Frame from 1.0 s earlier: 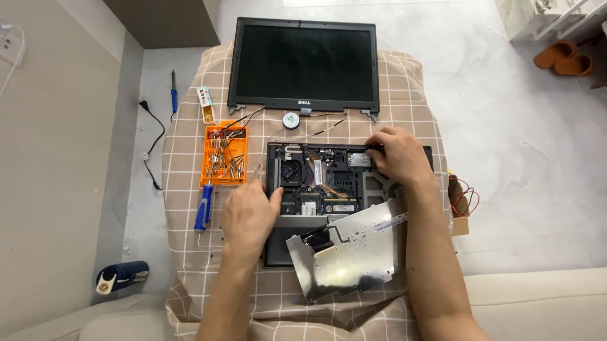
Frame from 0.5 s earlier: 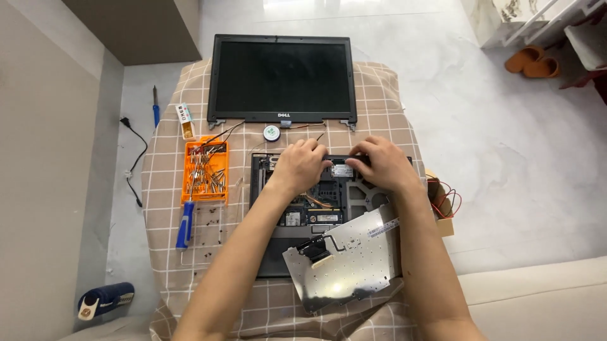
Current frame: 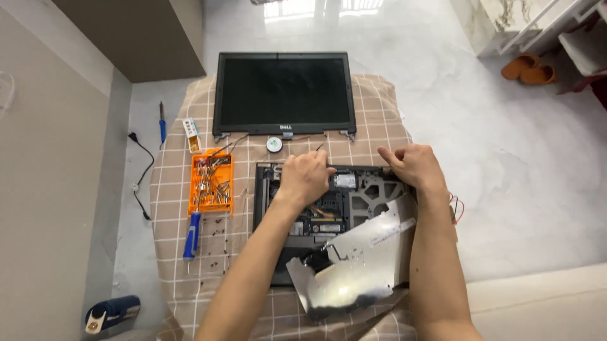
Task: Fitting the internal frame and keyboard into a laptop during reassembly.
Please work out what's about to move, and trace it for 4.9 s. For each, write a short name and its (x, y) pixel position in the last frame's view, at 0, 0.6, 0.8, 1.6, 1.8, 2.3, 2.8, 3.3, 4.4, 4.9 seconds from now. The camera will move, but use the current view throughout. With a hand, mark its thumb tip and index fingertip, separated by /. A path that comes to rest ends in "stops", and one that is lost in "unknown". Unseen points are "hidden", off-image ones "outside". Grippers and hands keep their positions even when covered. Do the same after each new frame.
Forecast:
silver-backed laptop keyboard: (353, 260) (363, 250) (367, 254) (260, 114) (249, 116) stops
left hand: (334, 174)/(321, 169) (383, 302)/(367, 222) (376, 319)/(372, 234) (278, 145)/(266, 107) (311, 142)/(301, 116) (393, 186)/(390, 182) (382, 192)/(388, 170) (388, 187)/(383, 168) (395, 194)/(402, 166) (425, 306)/(440, 263)
right hand: (379, 152)/(395, 174) (372, 165)/(398, 177) (394, 181)/(397, 177) (398, 191)/(413, 186) (392, 193)/(413, 185) (392, 190)/(408, 182) (394, 192)/(407, 182) (412, 170)/(409, 167) (405, 167)/(395, 158) (405, 170)/(394, 161)

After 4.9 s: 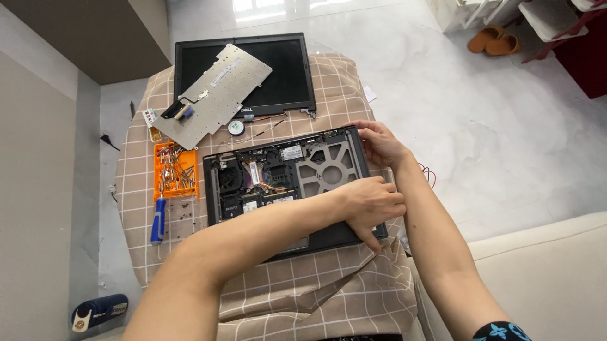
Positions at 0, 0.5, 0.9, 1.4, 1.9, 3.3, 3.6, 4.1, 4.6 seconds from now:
black laptop base: (292, 196) (300, 186) (258, 158) (189, 168) (204, 174) (218, 195) (219, 201) (202, 207) (272, 191)
left hand: (376, 252)/(389, 213) (413, 245)/(396, 207) (345, 304)/(328, 210) outside/(184, 248) (204, 302)/(217, 200) (139, 76)/(173, 51) (165, 82)/(171, 71) (258, 303)/(220, 212) (409, 244)/(384, 244)
right hand: (356, 132)/(346, 125) (364, 105)/(354, 100) (338, 167)/(296, 128) (189, 229)/(203, 168) (193, 208)/(224, 174) (193, 127)/(175, 117) (184, 102)/(170, 94) (303, 244)/(290, 221) (400, 238)/(389, 204)

